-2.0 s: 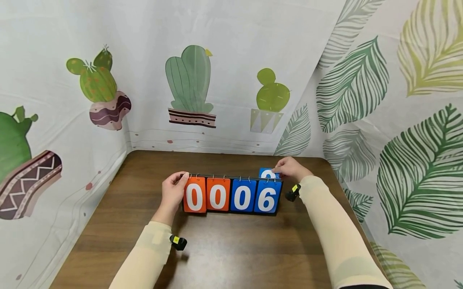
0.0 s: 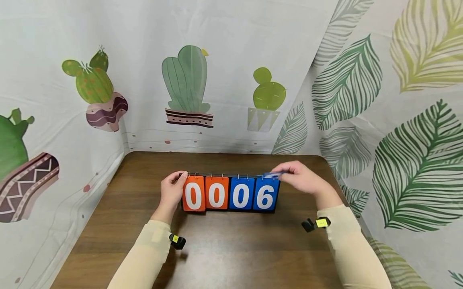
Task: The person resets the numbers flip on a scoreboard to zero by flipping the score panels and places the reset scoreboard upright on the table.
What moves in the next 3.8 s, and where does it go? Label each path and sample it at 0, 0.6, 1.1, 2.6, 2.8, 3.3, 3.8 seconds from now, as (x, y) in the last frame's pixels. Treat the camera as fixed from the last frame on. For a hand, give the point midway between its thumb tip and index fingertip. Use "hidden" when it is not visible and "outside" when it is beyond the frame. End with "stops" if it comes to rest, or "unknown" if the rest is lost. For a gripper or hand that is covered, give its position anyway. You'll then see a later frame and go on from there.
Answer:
blue number card 5 (6 on reverse): (271, 175) (268, 194) stops
right hand: (269, 175) (259, 206) (254, 211) (276, 157) (268, 161) (256, 177) (261, 178)

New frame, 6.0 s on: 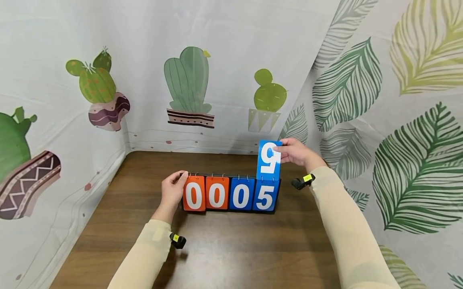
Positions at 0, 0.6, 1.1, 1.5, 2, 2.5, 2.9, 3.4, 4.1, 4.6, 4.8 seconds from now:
blue number card 4 (5 on reverse): (269, 159) (270, 165) (269, 180) (269, 188) (269, 195) stops
right hand: (268, 149) (263, 156) (264, 179) (260, 194) (256, 205) (255, 211) (254, 210) (252, 209) (252, 208) (251, 191) (250, 188)

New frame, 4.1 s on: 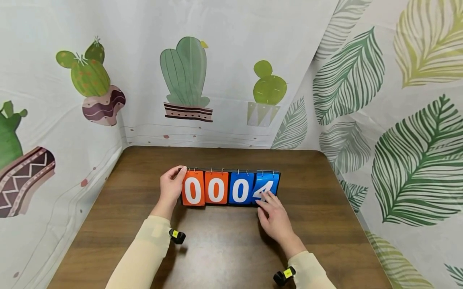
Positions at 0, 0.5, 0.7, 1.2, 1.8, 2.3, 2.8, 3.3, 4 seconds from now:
right hand: (252, 203) (251, 186) (250, 183) (252, 181) (251, 184) (256, 177) (255, 186) (252, 188) (268, 182)

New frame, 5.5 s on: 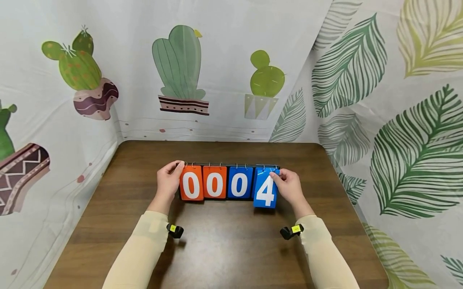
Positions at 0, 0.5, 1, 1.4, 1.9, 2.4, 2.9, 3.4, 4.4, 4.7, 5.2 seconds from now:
blue number card 3 (4 on reverse): hidden hidden hidden hidden hidden hidden hidden hidden hidden (264, 164) (266, 154)
right hand: (269, 177) (264, 172) (262, 176) (265, 183) (272, 178) (268, 153) (258, 168) (261, 168) (261, 166) (263, 164) (265, 149)

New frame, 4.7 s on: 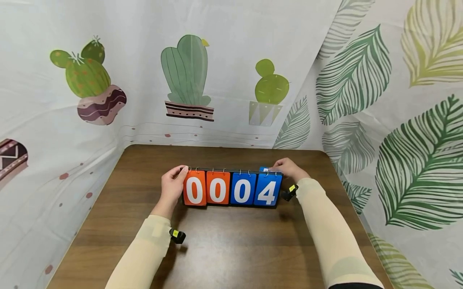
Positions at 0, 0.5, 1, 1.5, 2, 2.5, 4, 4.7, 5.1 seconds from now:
blue number card 3 (4 on reverse): (268, 170) (270, 160) (270, 153) (273, 158) (271, 180) (271, 192) (268, 189) stops
right hand: (266, 170) (269, 155) (266, 144) (268, 151) (269, 187) (262, 207) (253, 203) (279, 145) (263, 167)

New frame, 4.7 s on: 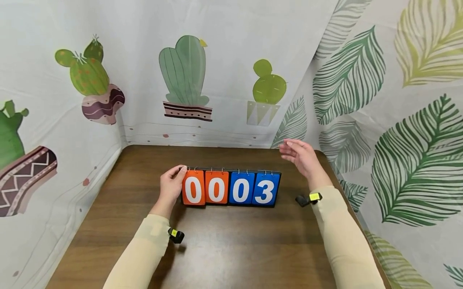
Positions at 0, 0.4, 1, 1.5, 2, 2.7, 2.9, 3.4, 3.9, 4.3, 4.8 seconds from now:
blue number card 2 (3 on reverse): hidden hidden hidden hidden hidden (265, 170) (266, 168) (268, 161) (269, 152) (270, 153) (270, 168)
right hand: (277, 144) (261, 166) (263, 174) (262, 173) (262, 172) (264, 170) (265, 168) (266, 156) (266, 140) (264, 139) (263, 166)

